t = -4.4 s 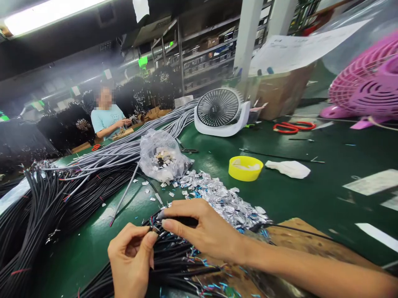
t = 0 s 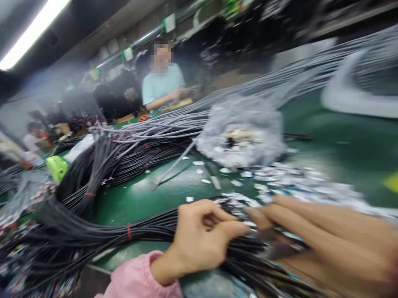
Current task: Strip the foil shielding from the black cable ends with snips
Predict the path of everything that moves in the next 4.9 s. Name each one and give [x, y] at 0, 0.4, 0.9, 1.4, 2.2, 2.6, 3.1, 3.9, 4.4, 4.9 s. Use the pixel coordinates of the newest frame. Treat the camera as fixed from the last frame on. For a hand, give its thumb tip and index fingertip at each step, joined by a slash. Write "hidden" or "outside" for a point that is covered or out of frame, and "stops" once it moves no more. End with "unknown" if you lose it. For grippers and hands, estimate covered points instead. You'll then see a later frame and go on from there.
black thread snips: [286, 240] [285, 201] [285, 213] [275, 208] [282, 214] [278, 214] [280, 213] [307, 244] [282, 210] [293, 211]
black cable being stripped: [227, 222] [225, 212] [232, 212] [231, 214] [228, 212] [228, 212] [231, 214] [236, 213] [232, 214] [224, 204]
left hand: [259, 222]/[236, 237] [235, 207]/[230, 228] [241, 213]/[232, 227] [241, 214]/[235, 230] [228, 208]/[225, 232] [231, 209]/[226, 233] [233, 209]/[230, 233] [234, 209]/[234, 233] [236, 211]/[235, 227] [220, 208]/[229, 206]
right hand: [264, 211]/[256, 221] [257, 191]/[247, 199] [263, 214]/[254, 214] [259, 214]/[260, 218] [257, 217]/[257, 222] [258, 220]/[257, 223] [258, 216]/[256, 220] [266, 219]/[262, 223] [252, 208]/[258, 217] [258, 199]/[237, 201]

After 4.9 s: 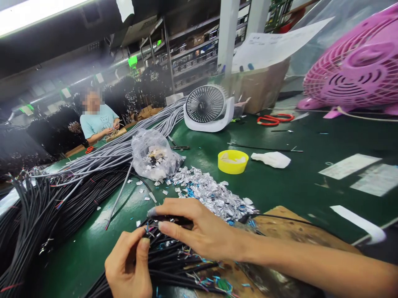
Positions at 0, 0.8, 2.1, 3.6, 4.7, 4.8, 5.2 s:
black thread snips: [177, 221] [181, 223] [184, 220] [185, 235] [175, 215] [172, 214] [178, 229]
black cable being stripped: [146, 234] [147, 235] [148, 247] [159, 250] [162, 244] [161, 243] [154, 242]
left hand: [145, 238]/[152, 232] [146, 239]/[151, 230] [146, 243]/[153, 265] [159, 245]/[167, 268] [162, 243]/[167, 250] [163, 242]/[170, 250] [155, 237]/[160, 266]
right hand: [158, 221]/[153, 225] [156, 225]/[158, 235] [157, 226]/[166, 238] [169, 248]/[182, 254] [160, 226]/[173, 233] [163, 231]/[176, 239] [162, 229]/[169, 235]

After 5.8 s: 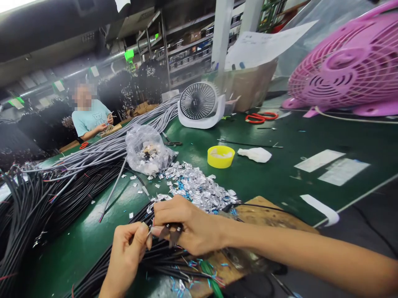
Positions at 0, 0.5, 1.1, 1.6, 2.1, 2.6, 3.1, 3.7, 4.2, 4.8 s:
black thread snips: [171, 232] [168, 199] [171, 240] [175, 203] [169, 210] [179, 207] [169, 210] [175, 195] [171, 215] [169, 207]
black cable being stripped: [146, 231] [150, 231] [149, 235] [148, 238] [150, 233] [151, 235] [151, 237] [144, 232] [148, 232] [148, 228]
left hand: [146, 224]/[147, 252] [154, 231]/[153, 230] [148, 230]/[156, 258] [150, 235]/[157, 255] [151, 235]/[157, 239] [150, 227]/[159, 252] [153, 236]/[152, 252] [141, 234]/[147, 241] [148, 233]/[155, 240] [146, 234]/[153, 234]
right hand: [157, 232]/[165, 238] [155, 216]/[167, 220] [160, 234]/[161, 240] [155, 208]/[174, 220] [151, 219]/[166, 224] [162, 212]/[164, 220] [151, 231]/[168, 236] [157, 196]/[167, 205] [159, 219]/[162, 226] [158, 224]/[154, 224]

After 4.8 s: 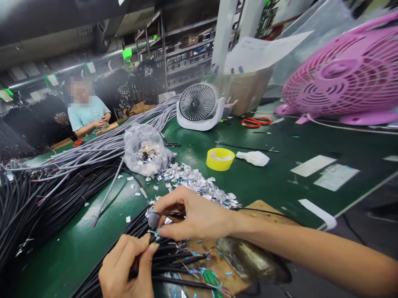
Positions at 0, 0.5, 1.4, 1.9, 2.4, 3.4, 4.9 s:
black thread snips: [173, 214] [177, 211] [179, 217] [180, 217] [181, 219] [177, 217] [179, 220]
left hand: [147, 245]/[156, 246] [150, 238]/[158, 255] [152, 241]/[158, 253] [153, 240]/[157, 252] [152, 240]/[156, 254] [154, 237]/[159, 251] [152, 241]/[156, 253]
right hand: [161, 234]/[156, 233] [158, 225]/[151, 224] [165, 230]/[153, 227] [165, 230]/[154, 230] [163, 229]/[152, 230] [162, 226]/[150, 226] [162, 232]/[153, 225]

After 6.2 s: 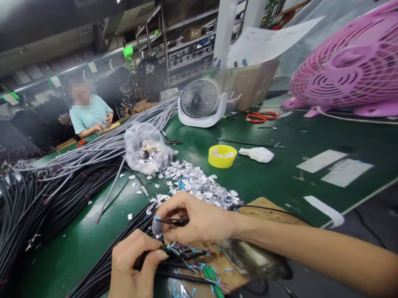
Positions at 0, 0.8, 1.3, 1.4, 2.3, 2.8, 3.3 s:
black thread snips: [173, 222] [183, 236] [185, 225] [185, 228] [188, 237] [186, 242] [189, 242]
black cable being stripped: [160, 249] [149, 240] stops
left hand: [158, 246]/[165, 258] [149, 239]/[153, 251] [148, 239]/[154, 254] stops
right hand: [168, 241]/[161, 237] [165, 234]/[164, 241] [165, 228]/[164, 237] [165, 230]/[162, 237] [167, 236]/[165, 242] [166, 236]/[166, 243] [169, 234]/[167, 243]

